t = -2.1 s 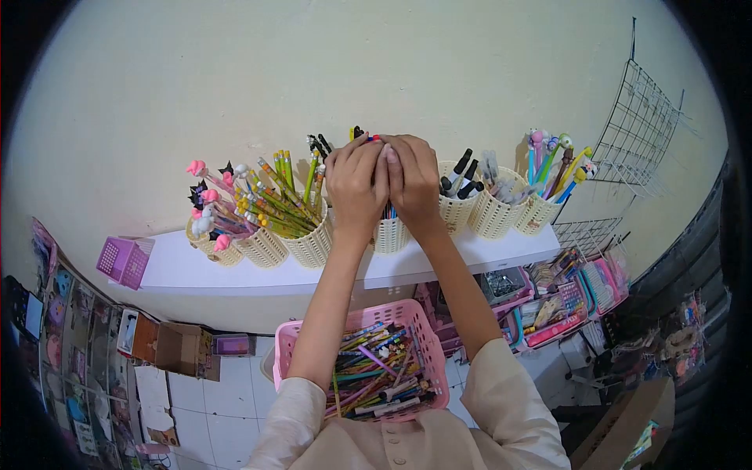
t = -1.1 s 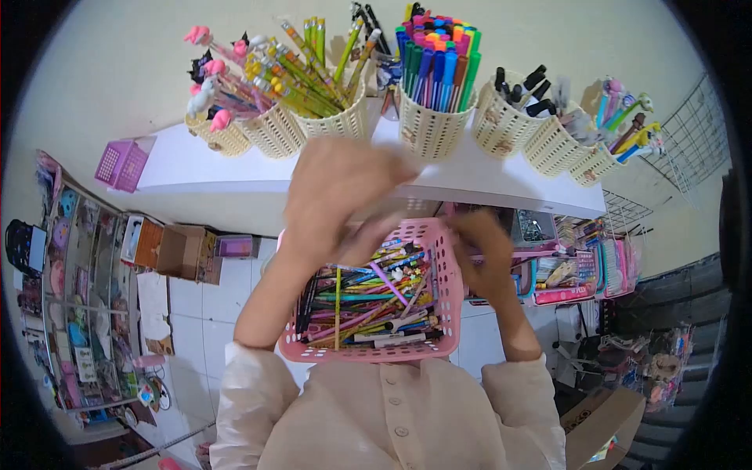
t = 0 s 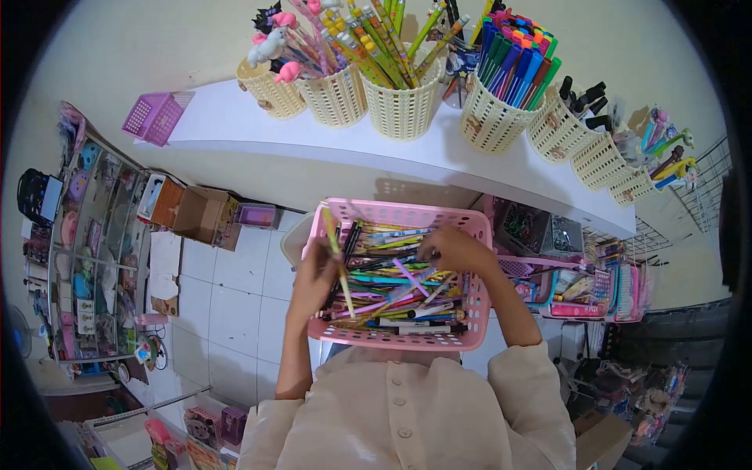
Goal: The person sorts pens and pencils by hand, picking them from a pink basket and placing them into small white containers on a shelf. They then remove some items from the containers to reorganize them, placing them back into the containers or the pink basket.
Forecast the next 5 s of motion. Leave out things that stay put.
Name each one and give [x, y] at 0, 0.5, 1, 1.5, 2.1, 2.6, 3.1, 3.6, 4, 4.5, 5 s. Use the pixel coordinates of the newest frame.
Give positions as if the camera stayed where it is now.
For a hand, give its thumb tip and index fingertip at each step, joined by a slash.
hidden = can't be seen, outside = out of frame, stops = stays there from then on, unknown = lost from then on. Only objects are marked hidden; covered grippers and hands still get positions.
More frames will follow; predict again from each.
yellow-green pencil: [340, 266] [306, 255] [307, 254] [308, 254] [307, 254] [309, 256] [308, 256] [315, 254] [324, 250] [370, 215] hidden
bunch of yellow-green pencils: [388, 237] [388, 237] [377, 244] [391, 244] [395, 247] [398, 249] [396, 243] [401, 234] [417, 227] [418, 220] [417, 203]
left hand: [339, 256]/[335, 249] [302, 250]/[298, 244] [305, 249]/[301, 245] [307, 251]/[302, 245] [306, 251]/[302, 246] [307, 252]/[303, 248] [308, 252]/[304, 248] [317, 250]/[313, 245] [326, 249]/[323, 241] [379, 218]/[380, 200] [430, 270]/[429, 250]
right hand: [431, 262]/[421, 256] [387, 233]/[385, 231] [384, 241]/[382, 231] [379, 267]/[384, 239] [372, 265]/[381, 237] [371, 264]/[377, 245] [377, 262]/[373, 236] [388, 243]/[395, 231] [402, 224]/[401, 209] [413, 158]/[413, 168] [405, 184]/[447, 114]

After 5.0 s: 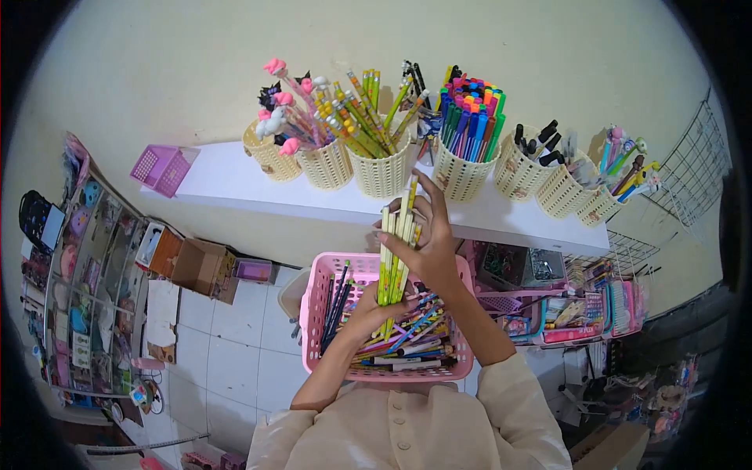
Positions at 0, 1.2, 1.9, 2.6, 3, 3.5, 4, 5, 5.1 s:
bunch of yellow-green pencils: [396, 250] [383, 279] [305, 263] [367, 270] [393, 284] [334, 255] [397, 272] [402, 271] [425, 281]
yellow-green pencil: hidden hidden [454, 297] [519, 303] [423, 306] hidden hidden hidden hidden
left hand: [413, 306]/[411, 289] [399, 279]/[396, 261] [299, 249]/[305, 241] [388, 276]/[397, 271] [414, 300]/[419, 296] [395, 264]/[382, 255] [437, 276]/[420, 260] [318, 238]/[337, 232] [351, 237]/[371, 232]
right hand: [383, 235]/[414, 175] [445, 324]/[425, 329] [503, 337]/[501, 330] [563, 267]/[558, 257] [423, 249]/[418, 239] [444, 256]/[411, 256] [421, 270]/[400, 264] [412, 282]/[417, 253] [452, 264]/[445, 248]

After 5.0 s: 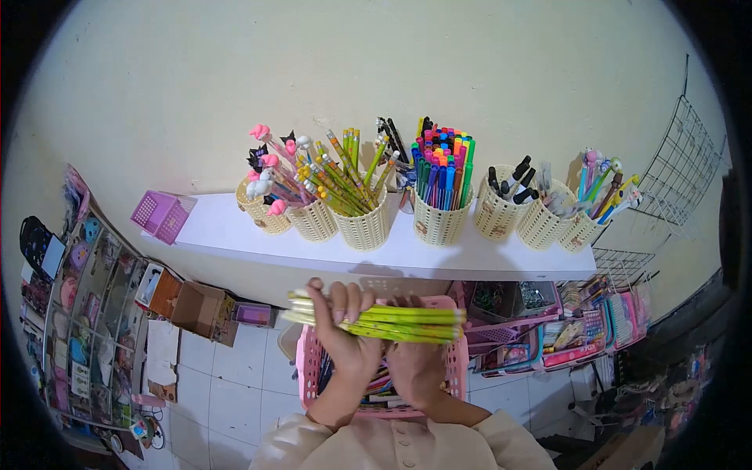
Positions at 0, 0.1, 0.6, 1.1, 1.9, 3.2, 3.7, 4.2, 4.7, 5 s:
bunch of yellow-green pencils: [378, 318] [401, 325] [395, 161] [344, 174] [334, 171] [355, 165] [330, 179] [339, 176] stops
left hand: [304, 292]/[319, 287] [334, 290]/[351, 285] [353, 239]/[309, 209] [368, 208]/[294, 183] [361, 215]/[300, 182] [362, 200]/[299, 156] [375, 194]/[286, 153] [364, 193]/[298, 144] [337, 270]/[313, 236] [361, 330]/[369, 321]
right hand: [392, 326]/[399, 298] [425, 309]/[420, 295] [399, 108]/[406, 115] [327, 160]/[375, 115] [321, 211]/[374, 132] [332, 176]/[345, 136] [333, 236]/[393, 135] [349, 227]/[378, 149] [355, 228]/[373, 182] [402, 332]/[396, 328]

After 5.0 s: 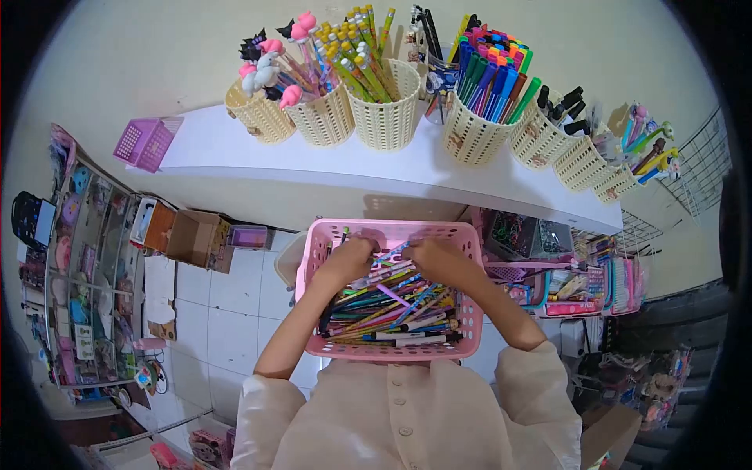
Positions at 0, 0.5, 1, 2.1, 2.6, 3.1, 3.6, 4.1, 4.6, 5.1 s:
pen with black cat topper: hidden hidden [473, 268] outside [280, 39] hidden hidden hidden hidden hidden
blue and pink patterned pen: [391, 251] [409, 249] [410, 263] [241, 271] [110, 287] [44, 295] hidden [649, 156] hidden hidden
left hand: [369, 258]/[379, 247] [380, 258]/[387, 249] [382, 276]/[393, 261] [298, 261]/[312, 250] [280, 246]/[297, 238] [283, 219]/[299, 208] [454, 259]/[456, 242] [364, 256]/[368, 241] [347, 276]/[351, 261] [353, 268]/[360, 258]
right hand: [417, 262]/[411, 258] [424, 260]/[418, 256] [497, 277]/[499, 262] [330, 6]/outside [276, 21]/[261, 19] [298, 89]/[271, 49] [480, 268]/[474, 244] [655, 158]/[657, 148] [652, 110]/[649, 99] [395, 263]/[393, 258]

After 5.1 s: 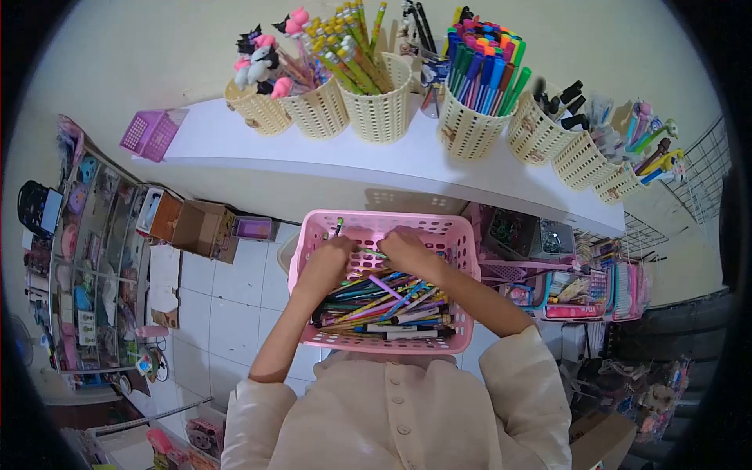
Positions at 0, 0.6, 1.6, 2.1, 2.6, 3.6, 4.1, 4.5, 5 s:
green and yellow charm pens: [372, 251] [371, 241] [453, 241] [482, 233] [470, 231] [463, 166] [409, 238] [372, 290] [365, 274]
red and pink charm pens: hidden hidden [391, 270] [388, 277] [384, 282] [402, 237] [375, 280] [354, 261] [325, 261]
left hand: [347, 259]/[354, 250] [348, 254]/[347, 253] [366, 287]/[368, 264] [357, 286]/[358, 277] [347, 287]/[353, 283] [395, 251]/[397, 234] [396, 264]/[397, 274] [349, 231]/[369, 252] [383, 254]/[376, 267]
right hand: [390, 257]/[389, 252] [391, 258]/[396, 253] [448, 246]/[449, 237] [489, 232]/[493, 215] [474, 230]/[479, 214] [456, 176]/[462, 152] [421, 233]/[410, 220] [389, 316]/[376, 311] [404, 269]/[383, 270]

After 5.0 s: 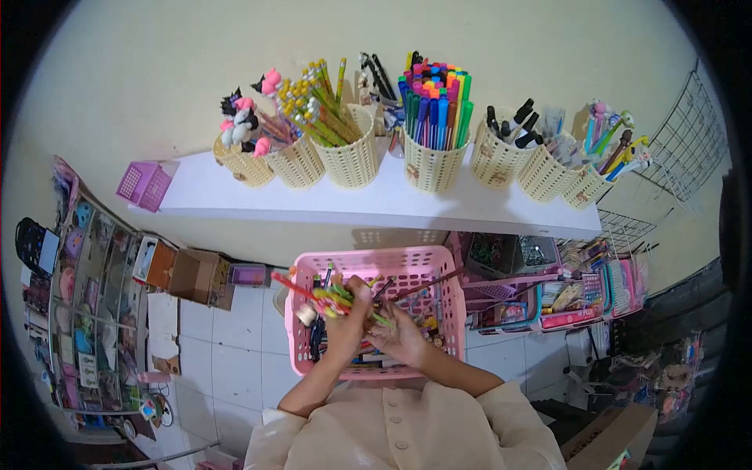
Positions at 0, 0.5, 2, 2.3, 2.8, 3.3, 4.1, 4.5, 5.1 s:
green and yellow charm pens: [350, 305] [351, 303] [350, 8] outside outside [396, 11] [391, 62] [393, 75] hidden
red and pink charm pens: [311, 295] [346, 306] [342, 5] outside outside [401, 3] [391, 68] [391, 80] hidden
left hand: [362, 285]/[357, 297] [394, 292]/[383, 294] outside outside outside outside [384, 5]/outside [387, 48]/[393, 36] [395, 44]/[406, 8]
right hand: [388, 299]/[369, 302] [383, 297]/[365, 297] [457, 267]/[451, 261] [492, 231]/[497, 216] outside [382, 10]/[392, 11] [369, 31]/[396, 16] [393, 58]/[411, 32] [417, 298]/[402, 285]

